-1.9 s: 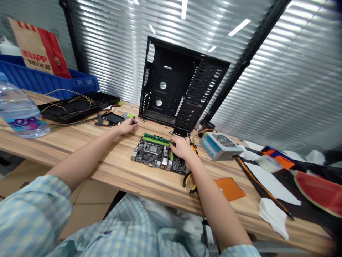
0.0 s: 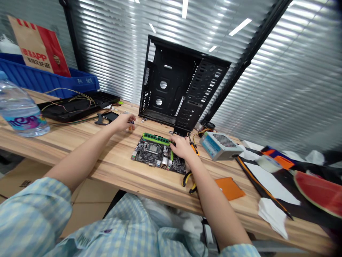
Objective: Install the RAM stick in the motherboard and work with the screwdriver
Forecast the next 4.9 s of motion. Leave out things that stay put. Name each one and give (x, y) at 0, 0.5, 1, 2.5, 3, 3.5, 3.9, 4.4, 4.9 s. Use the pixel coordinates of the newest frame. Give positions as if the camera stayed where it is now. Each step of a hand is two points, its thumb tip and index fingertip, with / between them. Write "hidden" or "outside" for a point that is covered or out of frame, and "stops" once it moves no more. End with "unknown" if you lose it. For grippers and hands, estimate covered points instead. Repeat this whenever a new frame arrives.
small orange and black screwdriver: (131, 124) (119, 116) (114, 115) (114, 117) (113, 115) (113, 116) (113, 116) (118, 115) (119, 115)
left hand: (134, 126)/(134, 122) (121, 115)/(120, 109) (116, 112)/(114, 110) (113, 114)/(112, 113) (108, 117)/(110, 111) (105, 117)/(105, 111) (106, 119)/(105, 112) (109, 120)/(110, 113) (119, 119)/(113, 113)

